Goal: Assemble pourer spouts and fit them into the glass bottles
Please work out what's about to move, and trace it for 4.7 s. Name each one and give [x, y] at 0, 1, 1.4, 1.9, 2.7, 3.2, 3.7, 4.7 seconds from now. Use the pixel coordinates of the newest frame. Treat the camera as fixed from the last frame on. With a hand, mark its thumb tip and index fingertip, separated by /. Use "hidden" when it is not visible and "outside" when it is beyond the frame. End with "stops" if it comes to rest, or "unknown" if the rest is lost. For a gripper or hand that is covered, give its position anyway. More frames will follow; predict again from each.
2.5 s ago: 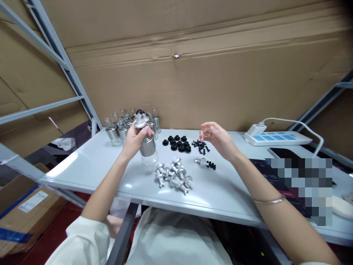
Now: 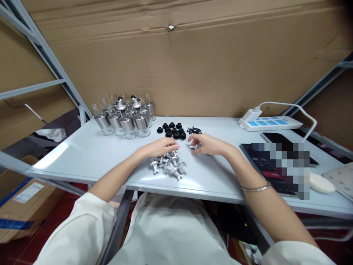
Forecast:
silver pourer spout: [195, 146] [183, 143] stops
left hand: [180, 147]/[177, 152] [180, 144]/[181, 142] [181, 142]/[181, 141] [181, 141]/[179, 141] [181, 142]/[180, 142] [184, 151]/[182, 139] stops
right hand: [193, 153]/[188, 144] [185, 148]/[181, 137] [185, 148]/[181, 138] [186, 137]/[184, 141] [181, 153]/[189, 154] [183, 149]/[187, 151] [183, 150]/[185, 152] [209, 148]/[208, 148]

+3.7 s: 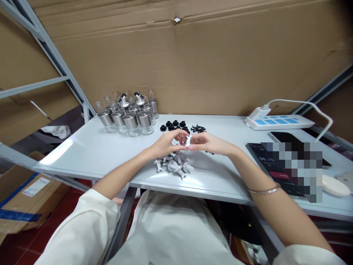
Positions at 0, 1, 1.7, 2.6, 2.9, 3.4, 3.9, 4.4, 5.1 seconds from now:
small black spout cap: hidden hidden hidden [197, 134] [191, 136] [193, 137] [191, 139] [194, 137] [196, 139]
right hand: [188, 148]/[190, 150] [214, 147]/[213, 147] [213, 155]/[218, 153] [197, 136]/[198, 133] [193, 138]/[189, 135] [193, 141]/[193, 138] [191, 140]/[189, 142] [195, 135]/[190, 138] [196, 137]/[190, 140]

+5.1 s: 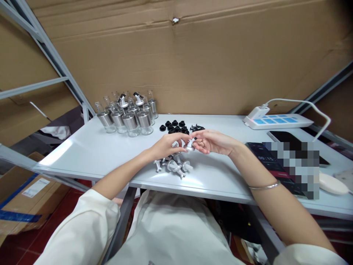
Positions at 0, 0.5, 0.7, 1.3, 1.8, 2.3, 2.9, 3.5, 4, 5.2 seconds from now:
silver pourer spout: [190, 146] [190, 146] [190, 146] [189, 141] [187, 137] [186, 136] [193, 126] [195, 124] [195, 124] [191, 132]
small black spout cap: [195, 139] [195, 139] [195, 139] [193, 134] hidden hidden [198, 121] [202, 118] [202, 118] hidden
black round pourer stopper: hidden hidden hidden hidden hidden hidden [171, 133] [171, 133] [171, 133] [184, 133]
left hand: [187, 151]/[191, 140] [188, 151]/[191, 140] [188, 151]/[192, 139] [186, 147]/[190, 135] [185, 144]/[186, 132] [185, 144]/[186, 130] [173, 136]/[176, 132] [173, 138]/[175, 134] [175, 137]/[174, 133] [182, 137]/[180, 132]
right hand: [195, 137]/[189, 139] [195, 140]/[190, 141] [196, 140]/[189, 140] [193, 135]/[191, 138] [186, 142]/[189, 142] [186, 139]/[190, 141] [192, 126]/[195, 131] [195, 123]/[197, 127] [195, 123]/[196, 127] [190, 134]/[193, 130]

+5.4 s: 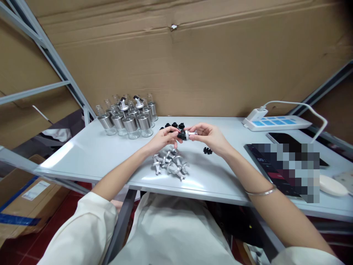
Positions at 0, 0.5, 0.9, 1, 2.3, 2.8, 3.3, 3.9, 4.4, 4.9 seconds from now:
black round pourer stopper: [182, 135] [183, 134] [182, 137] [183, 137] [181, 136] [185, 136] [186, 138] [187, 142] stops
left hand: [180, 134]/[178, 133] [181, 137]/[178, 133] [182, 142]/[178, 136] [182, 143]/[178, 136] [183, 141]/[179, 137] [182, 139]/[186, 136] [182, 144]/[187, 139] [183, 145]/[185, 142] stops
right hand: [189, 137]/[192, 133] [189, 136]/[193, 132] [188, 139]/[189, 135] [188, 140]/[189, 135] [185, 137]/[185, 136] [186, 140]/[184, 133] [188, 138]/[184, 135] [186, 143]/[184, 140] [188, 145]/[184, 140] [189, 147]/[185, 141]

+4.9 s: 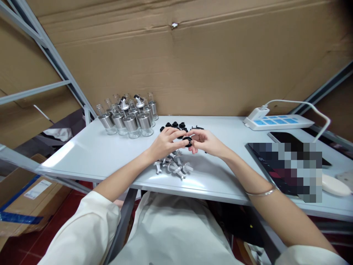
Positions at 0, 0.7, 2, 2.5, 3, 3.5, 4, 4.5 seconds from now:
silver pourer spout: [190, 138] [187, 133] stops
left hand: [184, 146]/[186, 144] [185, 140]/[186, 132] [181, 143]/[183, 133] [183, 143]/[184, 136] [183, 142]/[184, 137] [181, 138]/[183, 136] [181, 138]/[182, 135] [183, 143]/[189, 134]
right hand: [189, 147]/[185, 141] [188, 139]/[184, 135] [185, 144]/[183, 133] [184, 144]/[190, 136] [185, 144]/[190, 136] [186, 143]/[188, 134] [186, 138]/[184, 140] [188, 140]/[185, 143]

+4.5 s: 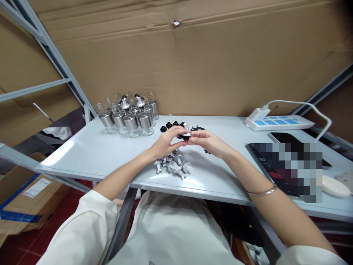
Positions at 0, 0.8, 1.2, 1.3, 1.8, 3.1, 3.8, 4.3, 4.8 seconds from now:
right hand: [188, 140]/[186, 143] [186, 140]/[189, 144] [185, 141]/[190, 141] [185, 141]/[190, 141] [204, 123]/[204, 126] [209, 124]/[207, 126] [202, 132]/[201, 137] [201, 133]/[202, 137] [200, 134]/[200, 138]

